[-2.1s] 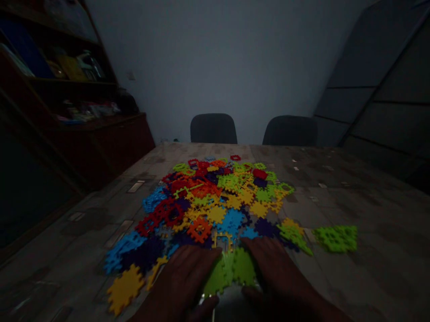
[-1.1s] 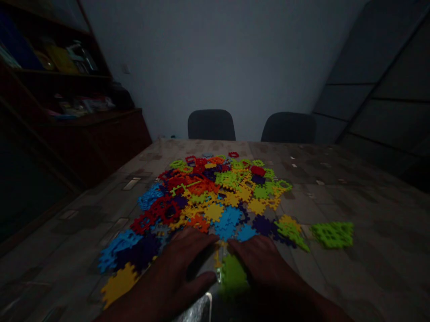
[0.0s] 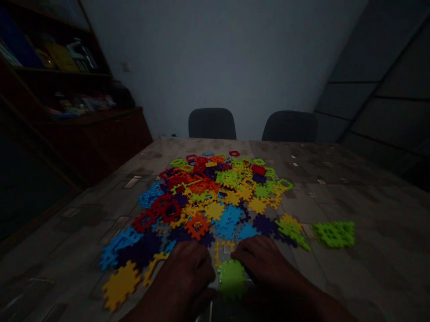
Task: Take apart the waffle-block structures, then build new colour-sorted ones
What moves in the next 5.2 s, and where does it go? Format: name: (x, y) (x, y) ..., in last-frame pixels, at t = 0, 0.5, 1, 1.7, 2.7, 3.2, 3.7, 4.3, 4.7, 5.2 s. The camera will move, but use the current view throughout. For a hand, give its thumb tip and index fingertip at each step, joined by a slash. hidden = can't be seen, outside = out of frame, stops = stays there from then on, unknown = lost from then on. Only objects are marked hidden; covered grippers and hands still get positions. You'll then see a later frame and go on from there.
green square waffle tile: (232, 278) (233, 277) (236, 278) (242, 282) hidden hidden (290, 286) (291, 284) (333, 286) (352, 272)
green triangular waffle piece: (292, 233) (292, 233) (292, 233) (287, 226) (283, 224) (331, 286) (332, 289) (349, 286) (394, 249) (381, 242)
left hand: (207, 286)/(209, 286) (214, 279)/(211, 288) (222, 289)/(227, 269) (238, 295)/(244, 259) unknown
right hand: (242, 291)/(229, 260) (245, 292)/(228, 255) (259, 274)/(244, 244) (299, 242)/(287, 226) (290, 236)/(286, 225) (344, 305)/(324, 283) (338, 306)/(318, 274) (356, 300)/(332, 270) (394, 260)/(378, 239) (383, 252)/(367, 236)

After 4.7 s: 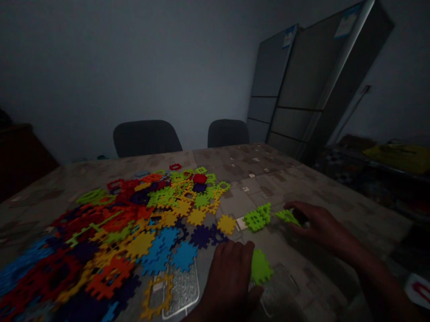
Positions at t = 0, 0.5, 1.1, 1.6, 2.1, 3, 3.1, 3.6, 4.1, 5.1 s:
green square waffle tile: (259, 267) (270, 246) stops
green triangular waffle piece: (287, 216) (281, 214) (271, 209) (266, 211) stops
left hand: (255, 286)/(253, 246) (260, 278)/(261, 261) (250, 269)/(259, 275) (261, 266)/(258, 275) (263, 272)/(258, 276) (261, 267)/(259, 277) (263, 270)/(260, 279) (266, 280)/(265, 257) (269, 284)/(265, 254) (274, 292)/(264, 260)
right hand: (290, 224)/(283, 211) (286, 220)/(278, 211) (282, 213)/(265, 207) (271, 210)/(258, 209) (277, 217)/(258, 202) (277, 214)/(264, 201) (283, 222)/(271, 206) (283, 259)/(267, 234) (282, 235)/(274, 220) (282, 253)/(268, 229)

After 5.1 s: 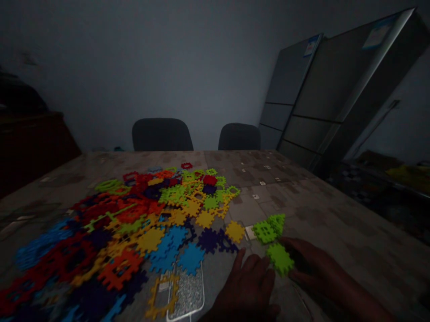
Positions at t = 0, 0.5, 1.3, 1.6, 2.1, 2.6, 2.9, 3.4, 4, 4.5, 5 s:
light blue square waffle tile: (191, 259) (191, 259) (191, 259) (182, 272) (181, 273) (177, 272) (176, 275) (184, 281) (184, 274) (176, 280) (176, 277)
dark purple square waffle tile: hidden (102, 300) hidden hidden hidden (102, 302) (145, 296) (160, 302) (163, 309) (161, 307) (159, 308)
left hand: (281, 313)/(272, 275) (274, 310)/(265, 292) outside/(108, 293) (94, 298)/(112, 266) (102, 303)/(114, 293) (85, 303)/(101, 287) (119, 298)/(130, 290) (136, 313)/(151, 282) outside/(161, 284) outside/(157, 285) outside/(156, 284)
right hand: (292, 271)/(278, 243) (289, 259)/(281, 241) (207, 299)/(193, 282) (197, 282)/(185, 274) (196, 294)/(186, 292) (198, 304)/(183, 295) (198, 302)/(185, 297) (202, 289)/(190, 277) (203, 285)/(193, 268) (204, 284)/(188, 272) (204, 280)/(190, 268)

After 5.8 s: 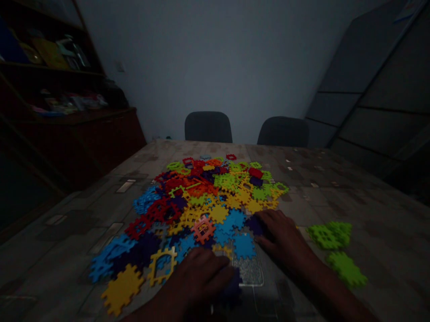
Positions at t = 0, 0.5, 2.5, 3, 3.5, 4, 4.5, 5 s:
dark purple square waffle tile: (255, 225) (258, 232) (236, 279) (242, 280) hidden hidden hidden hidden
dark purple square waffle tile: (146, 246) (146, 246) hidden hidden (239, 278) (232, 268) (241, 296) (242, 295)
dark purple triangular waffle piece: (281, 236) (281, 236) (281, 236) (281, 236) (281, 236) (277, 235) (271, 236) hidden
left hand: (220, 299)/(237, 271) (228, 307)/(235, 258) unknown
right hand: (260, 235)/(254, 218) (260, 242)/(255, 222) (248, 301)/(228, 244) (268, 277)/(254, 258) (255, 283)/(244, 268) (280, 243)/(274, 241) (276, 251)/(268, 249) (271, 252)/(266, 251)

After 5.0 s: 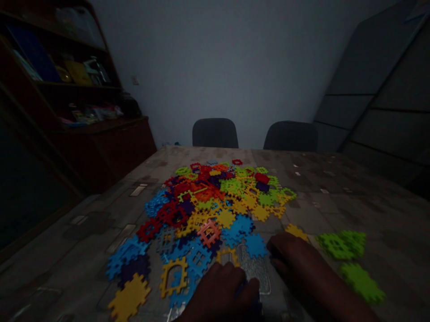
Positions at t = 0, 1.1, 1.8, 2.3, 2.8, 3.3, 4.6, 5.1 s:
dark purple square waffle tile: hidden hidden hidden (227, 248) (252, 260) (247, 292) (248, 308) (249, 307)
left hand: (252, 298)/(255, 285) (211, 251)/(218, 246) (207, 251)/(215, 251) (224, 253)/(215, 257) (233, 286)/(244, 256) (211, 259)/(230, 230) (231, 297)/(249, 283) (240, 284)/(244, 290)
right hand: (279, 260)/(273, 259) (278, 256)/(273, 256) (274, 256)/(269, 256) (263, 256)/(254, 245) (261, 254)/(259, 254) (256, 295)/(250, 282) (286, 257)/(274, 245) (259, 235)/(245, 223)

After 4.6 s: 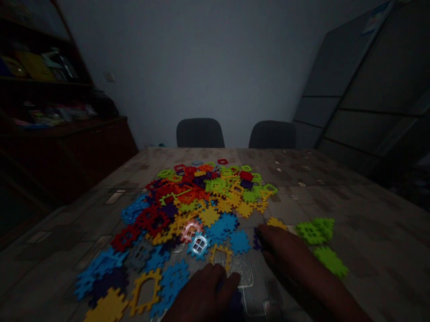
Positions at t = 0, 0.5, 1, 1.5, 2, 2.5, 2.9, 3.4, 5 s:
dark purple square waffle tile: (234, 304) (234, 302) (234, 301) (238, 277) (292, 204) (289, 204) (288, 205) (291, 205) (290, 201)
left hand: (217, 296)/(234, 279) (226, 281)/(229, 287) (219, 292)/(236, 275) (227, 286)/(245, 247) (294, 210)/(288, 201) (277, 213)/(282, 196) (285, 208)/(284, 199) (286, 212)/(289, 200) (289, 206)/(287, 197)
right hand: (268, 249)/(258, 239) (243, 231)/(229, 222) (234, 225)/(236, 220) (305, 202)/(300, 201) (322, 204)/(313, 204) (315, 204)/(302, 201) (309, 201)/(299, 201) (303, 206)/(295, 203) (301, 206)/(292, 203)

